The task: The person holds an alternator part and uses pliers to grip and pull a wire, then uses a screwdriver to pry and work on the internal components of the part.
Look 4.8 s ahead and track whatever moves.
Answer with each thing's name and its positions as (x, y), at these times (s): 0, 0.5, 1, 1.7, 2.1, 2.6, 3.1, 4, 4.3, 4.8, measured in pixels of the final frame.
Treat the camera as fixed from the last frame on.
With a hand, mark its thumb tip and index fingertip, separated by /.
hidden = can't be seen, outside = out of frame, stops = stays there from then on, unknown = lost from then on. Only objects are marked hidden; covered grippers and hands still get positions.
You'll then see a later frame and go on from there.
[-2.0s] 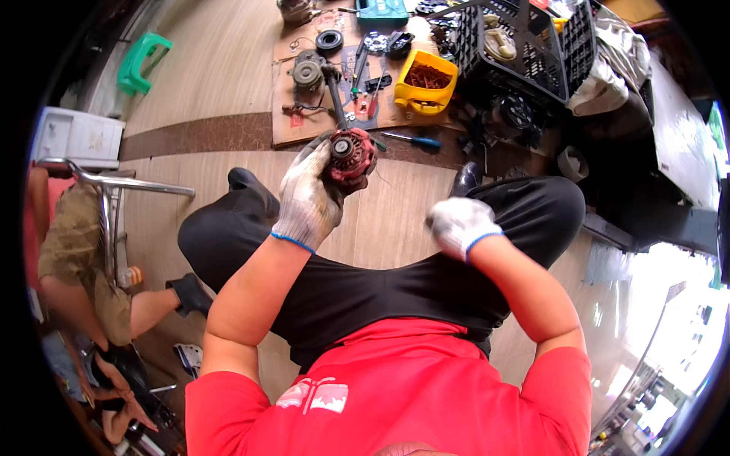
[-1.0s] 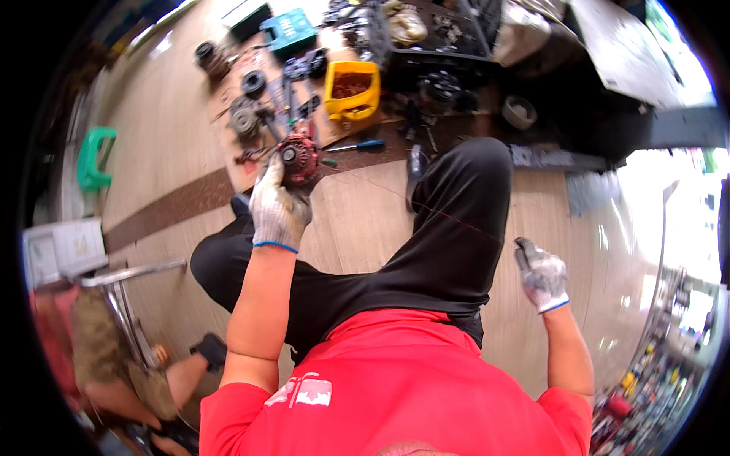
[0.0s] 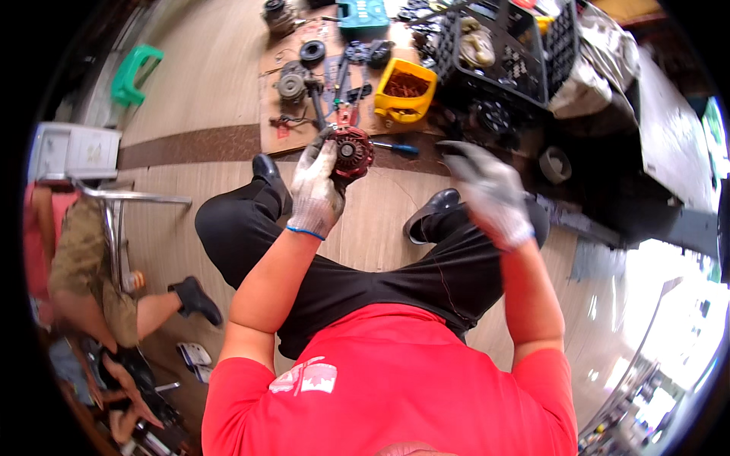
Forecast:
red alternator rotor part: (350, 154) (341, 161) (348, 164) (349, 166) (328, 155) (322, 157) (325, 156) (348, 173) (348, 166) (353, 179)
thin copper wire: (447, 294) hidden hidden (376, 147) (386, 202) (399, 285) (394, 258) (376, 159) (433, 153) (433, 158)
left hand: (329, 141)/(333, 129) (322, 150)/(329, 139) (328, 149)/(338, 141) (334, 151)/(339, 144) (307, 142)/(318, 137) (305, 150)/(326, 141) (306, 144)/(328, 139) (326, 154)/(337, 147) (329, 155)/(334, 146) (336, 155)/(346, 151)
right hand: (452, 162)/(450, 145) (385, 157)/(388, 158) (409, 165)/(418, 167) (413, 176)/(422, 174) (435, 245)/(440, 246) (525, 418)/(524, 422) (468, 433)/(466, 438) (388, 170)/(387, 171) (385, 203)/(382, 192) (447, 153)/(450, 148)

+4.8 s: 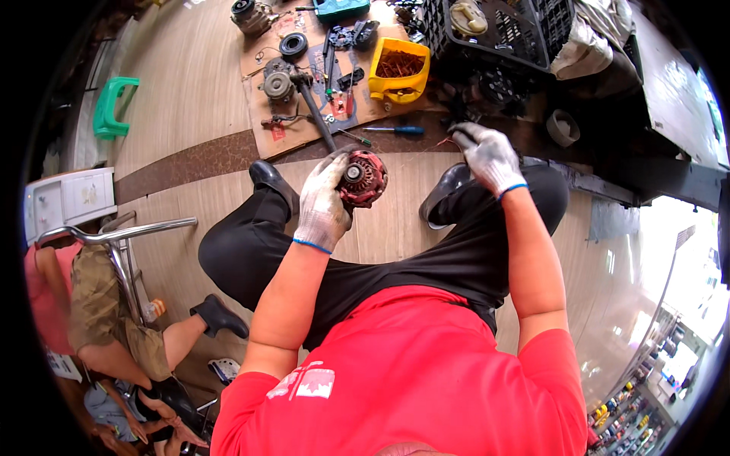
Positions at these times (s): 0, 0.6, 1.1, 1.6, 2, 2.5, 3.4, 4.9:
red alternator rotor part: (362, 178) (346, 160) (305, 149) (299, 158) (301, 157) (328, 163) (342, 159) (325, 157)
thin copper wire: (443, 141) (430, 226) (435, 255) (384, 277) (373, 262) (433, 263) (366, 167) (471, 212)
left hand: (339, 156)/(349, 148) (318, 150)/(326, 140) (283, 147)/(288, 137) (282, 149)/(298, 138) (283, 150)/(300, 137) (305, 157)/(311, 144) (317, 154)/(319, 142) (300, 152)/(309, 141)
right hand: (457, 134)/(459, 128) (480, 275)/(479, 266) (554, 345)/(554, 343) outside outside (521, 174)/(515, 157) (377, 182)/(379, 180) (412, 217)/(411, 217)

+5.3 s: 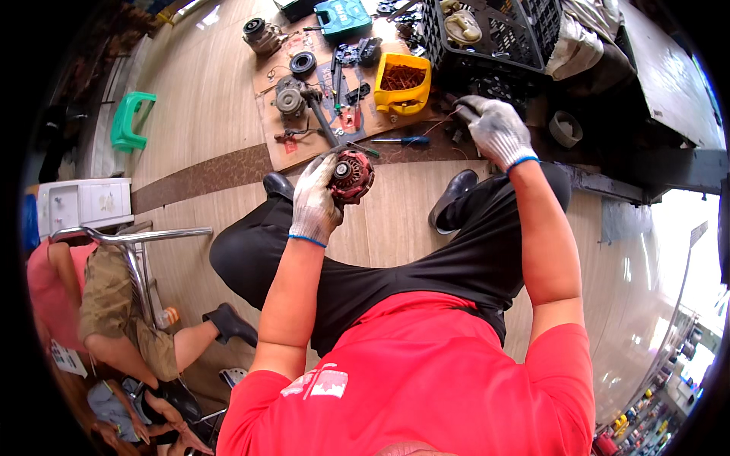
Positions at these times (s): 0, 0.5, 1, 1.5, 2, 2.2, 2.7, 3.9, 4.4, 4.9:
red alternator rotor part: (350, 176) (330, 163) (319, 161) (326, 158) (338, 161) (338, 160) (356, 167) (346, 163) (342, 161) (326, 159)
thin copper wire: (439, 123) (475, 248) (445, 279) (431, 293) (468, 235) (445, 207) (386, 145) (437, 112) (438, 147) (451, 157)
left hand: (327, 157)/(336, 149) (309, 155)/(315, 145) (305, 150)/(318, 143) (306, 151)/(324, 140) (316, 154)/(318, 144) (315, 155)/(315, 144) (332, 155)/(336, 146) (321, 151)/(332, 141) (321, 152)/(324, 145) (301, 156)/(312, 146)
right hand: (460, 106)/(462, 103) (517, 278)/(518, 273) outside (510, 385)/(508, 389) (387, 160)/(397, 132) (364, 184)/(369, 185) (398, 131)/(398, 124) (454, 99)/(454, 92) (450, 173)/(451, 161) (451, 226)/(454, 221)

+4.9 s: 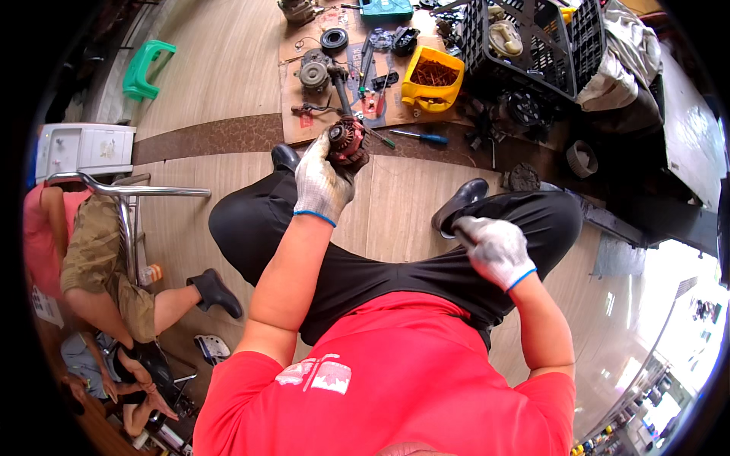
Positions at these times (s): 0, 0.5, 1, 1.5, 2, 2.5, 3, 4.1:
red alternator rotor part: (346, 141) (349, 150) (365, 154) (376, 153) (353, 154) (323, 149) (305, 147) (316, 137)
thin copper wire: (480, 168) (486, 176) (490, 183) (515, 206) (476, 270) (460, 139) (337, 175) (408, 205)
left hand: (321, 133)/(334, 126) (326, 132)/(342, 124) (347, 131)/(354, 121) (364, 134)/(366, 121) (336, 134)/(340, 125) (323, 122)/(333, 116) (306, 123)/(314, 124) (312, 109)/(322, 111)
right hand: (462, 235)/(464, 229) (520, 183)/(522, 177) (548, 189)/(548, 179) (559, 235)/(560, 221) (519, 309)/(509, 291) (458, 118)/(450, 114) (441, 113)/(450, 119) (432, 82)/(416, 81)

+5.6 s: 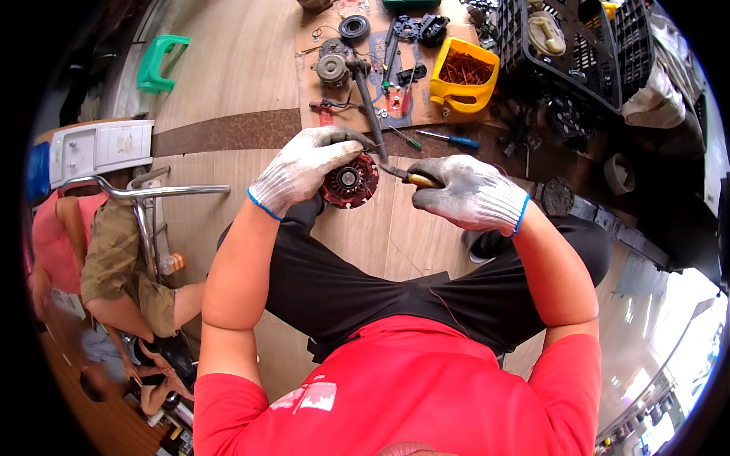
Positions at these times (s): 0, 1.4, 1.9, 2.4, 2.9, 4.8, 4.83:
thin copper wire: (424, 279) (391, 252) (482, 298) (493, 245) (506, 184) (538, 273) (538, 273)
yellow-handled pliers: (411, 177) (405, 181) (402, 170) (395, 157) (409, 152) (396, 173) (396, 173)
left hand: (357, 149)/(363, 149) (354, 145)/(363, 147) (347, 161)/(357, 154) (368, 161)/(369, 160) (366, 147)/(367, 151) (353, 137)/(358, 143) (354, 137)/(358, 143)
right hand: (417, 196)/(426, 188) (408, 205)/(411, 199) (395, 200)/(404, 164) (389, 174)/(393, 158) (398, 179)/(402, 164) (423, 177)/(426, 164) (423, 177)/(427, 164)

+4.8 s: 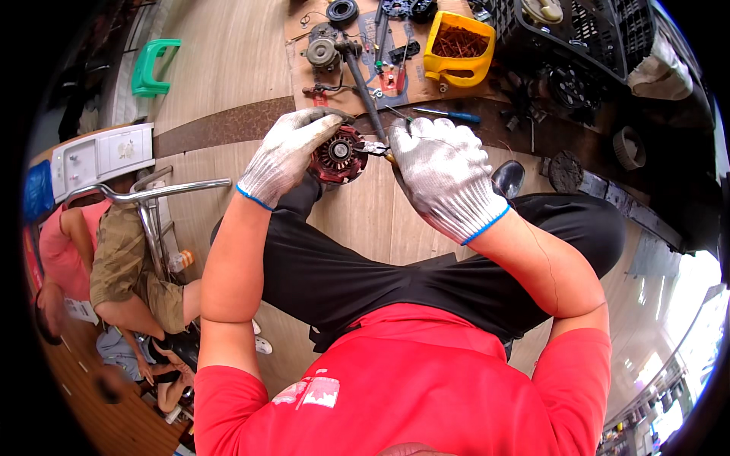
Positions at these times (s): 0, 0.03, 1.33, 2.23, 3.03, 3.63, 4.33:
red alternator rotor part: (339, 154) (339, 154) (335, 154) (316, 157) (353, 153) (353, 131) (343, 136)
thin copper wire: (543, 253) (543, 253) (537, 207) (522, 176) (554, 252) (572, 211) (515, 265)
yellow-handled pliers: (382, 150) (382, 151) (466, 131) hidden hidden hidden hidden
left hand: (335, 117)/(343, 123) (335, 117)/(343, 123) (330, 122)/(331, 123) (317, 131)/(327, 127) (355, 152)/(356, 151) (352, 125)/(359, 118) (409, 137)/(392, 166)
right hand: (411, 153)/(414, 138) (411, 153)/(415, 138) (458, 141)/(466, 148) (437, 88)/(452, 76) (433, 186)/(438, 172) (444, 182)/(444, 169) (412, 217)/(408, 212)

